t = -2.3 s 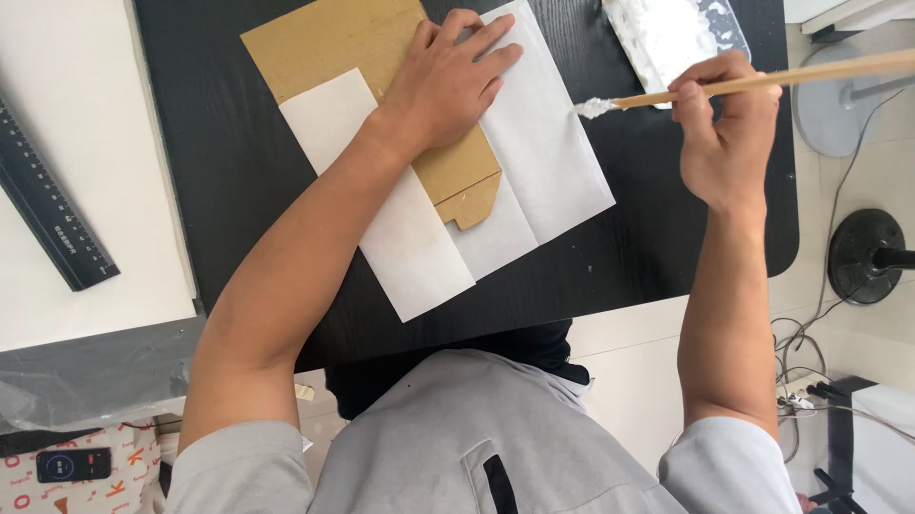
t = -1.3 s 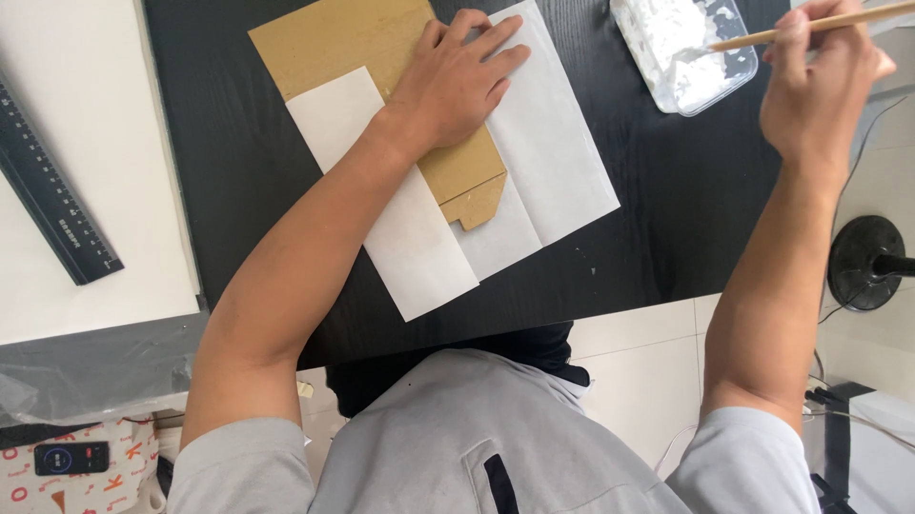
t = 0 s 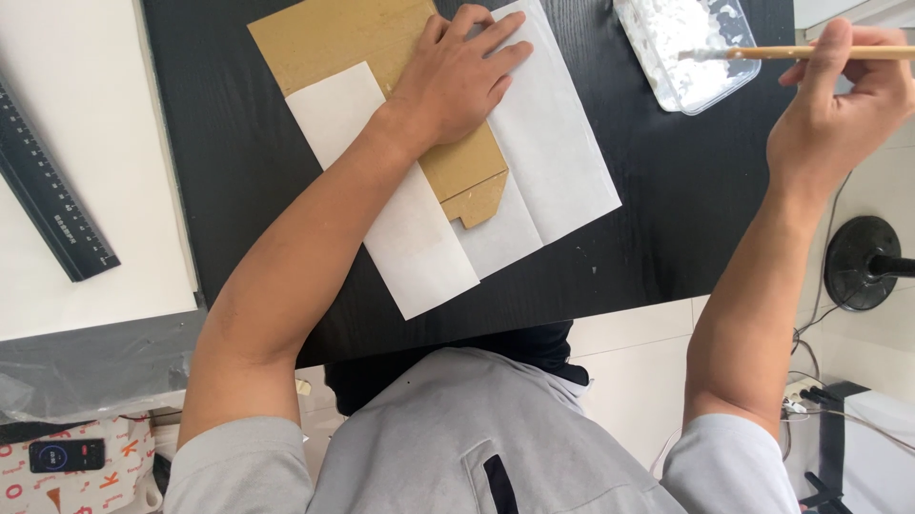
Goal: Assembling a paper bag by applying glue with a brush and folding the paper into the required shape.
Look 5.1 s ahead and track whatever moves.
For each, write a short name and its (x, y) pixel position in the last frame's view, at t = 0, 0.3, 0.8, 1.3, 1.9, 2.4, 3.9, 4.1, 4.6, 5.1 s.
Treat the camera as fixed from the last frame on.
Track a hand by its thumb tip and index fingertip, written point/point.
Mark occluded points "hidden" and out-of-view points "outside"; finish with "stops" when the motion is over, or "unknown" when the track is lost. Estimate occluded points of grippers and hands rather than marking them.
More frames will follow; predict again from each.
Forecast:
long wooden glue brush: (844, 53) (836, 47) (786, 89) (768, 107) (777, 120) (776, 166) (770, 168) (763, 163) (770, 145) (766, 132)
right hand: (843, 18)/(819, 46) (815, 17)/(791, 37) (780, 57)/(758, 81) (722, 84)/(704, 100) (745, 92)/(726, 107) (741, 141)/(725, 155) (725, 139)/(708, 146) (715, 131)/(694, 143) (721, 113)/(700, 126) (708, 106)/(691, 122)

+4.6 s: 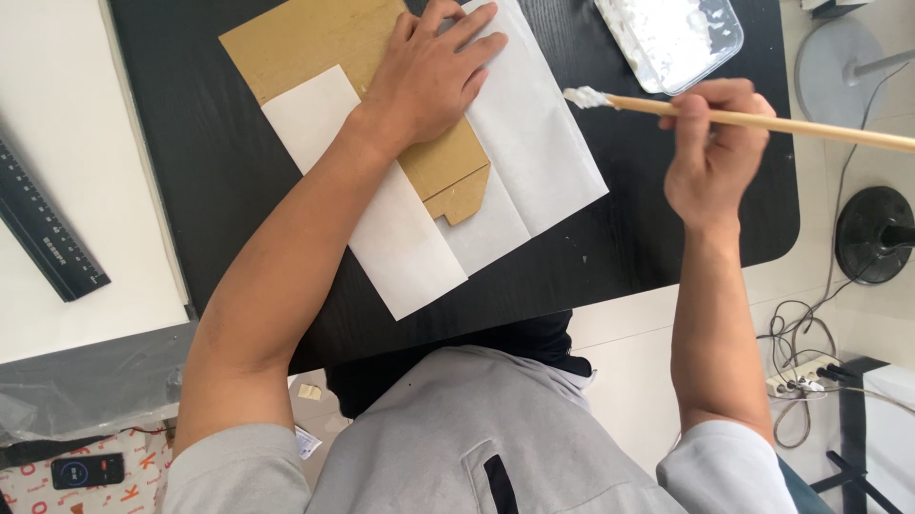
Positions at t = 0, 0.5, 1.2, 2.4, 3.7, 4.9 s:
long wooden glue brush: (746, 119) (741, 106) (752, 77) (736, 34) (739, 39) (763, 83)
right hand: (693, 90)/(676, 105) (680, 84)/(666, 102) (703, 64)/(679, 90) (664, 34)/(649, 61) (671, 39)/(649, 60) (701, 79)/(669, 105)

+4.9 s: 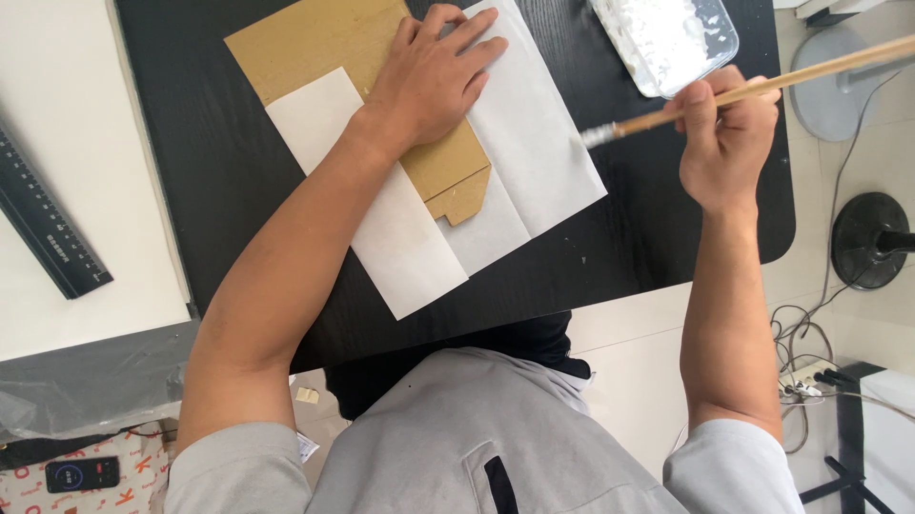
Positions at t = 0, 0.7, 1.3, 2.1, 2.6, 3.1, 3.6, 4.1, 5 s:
long wooden glue brush: (758, 89) (756, 81) (768, 124) (782, 180) (772, 175) (770, 205) (782, 192) (753, 167) (768, 162)
right hand: (697, 84)/(666, 110) (704, 73)/(670, 94) (724, 112)/(691, 147) (740, 161)/(709, 185) (708, 149)/(694, 172) (689, 173)/(689, 199) (735, 162)/(724, 169) (680, 144)/(673, 157) (722, 138)/(698, 151)

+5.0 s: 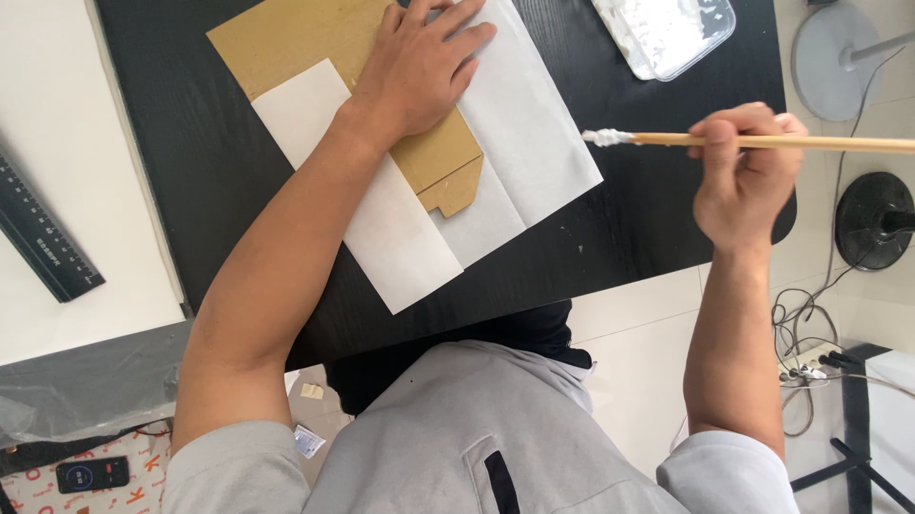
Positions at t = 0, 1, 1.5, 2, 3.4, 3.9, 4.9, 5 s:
long wooden glue brush: (765, 141) (768, 107) (776, 109) (767, 99) (749, 47) (745, 42) (756, 83) (760, 96)
right hand: (717, 118)/(693, 133) (721, 82)/(683, 106) (739, 96)/(699, 133) (712, 91)/(682, 132) (666, 35)/(652, 60) (661, 28)/(651, 55) (673, 70)/(662, 100) (682, 86)/(673, 124)

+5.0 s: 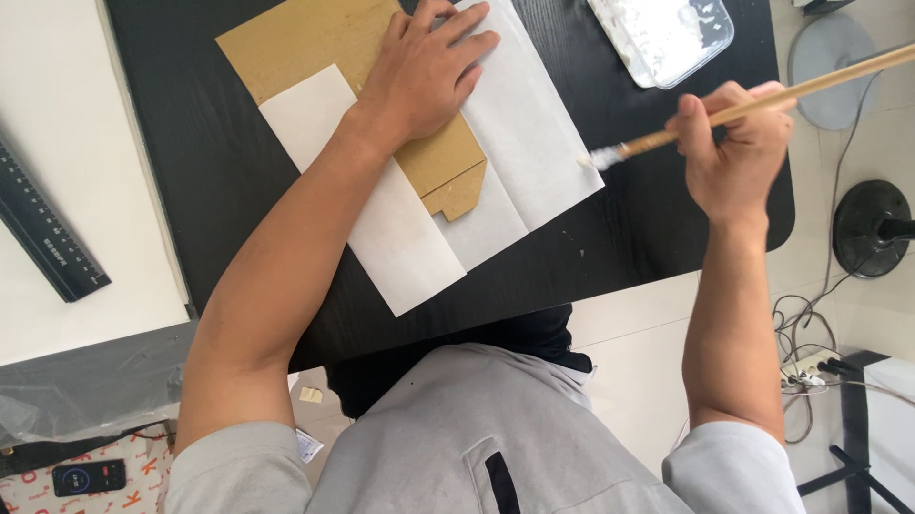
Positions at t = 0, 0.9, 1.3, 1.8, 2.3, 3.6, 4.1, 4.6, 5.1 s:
long wooden glue brush: (758, 104) (735, 48) (670, 15) (665, 32) (719, 84) (838, 111) (824, 125) (831, 56) (830, 116)
right hand: (682, 94)/(673, 131) (652, 25)/(651, 40) outside (578, 21)/(581, 19) (617, 82)/(615, 82) (795, 100)/(795, 98) (812, 100)/(791, 105) (770, 48)/(753, 57) (820, 93)/(800, 106)

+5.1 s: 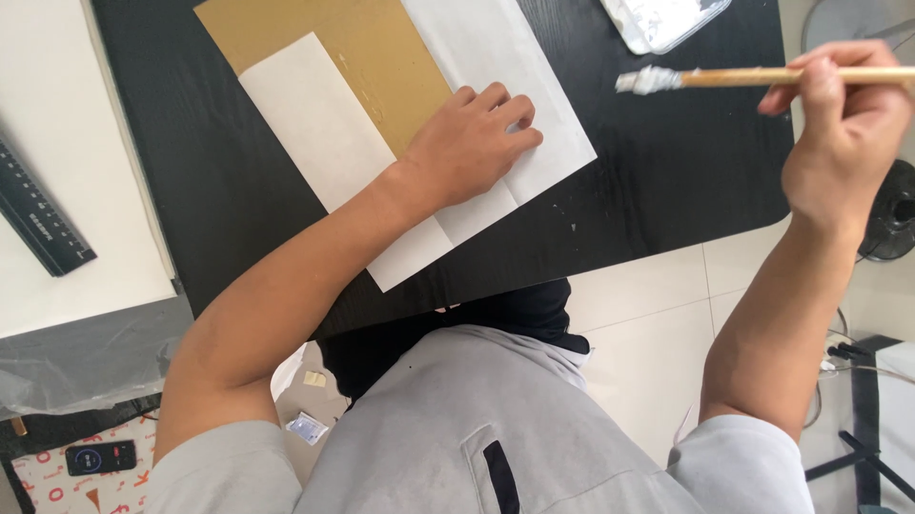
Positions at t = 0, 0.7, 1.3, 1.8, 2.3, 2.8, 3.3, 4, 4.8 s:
long wooden glue brush: (829, 76) (772, 133) (776, 119) (772, 97) (764, 83) (762, 80) (766, 62) (747, 51) (765, 87)
right hand: (818, 51)/(799, 67) (728, 118)/(714, 132) (720, 107)/(709, 125) (725, 90)/(709, 108) (719, 78)/(706, 97) (727, 70)/(708, 92) (733, 50)/(714, 73) (704, 42)/(687, 50) (724, 78)/(707, 103)

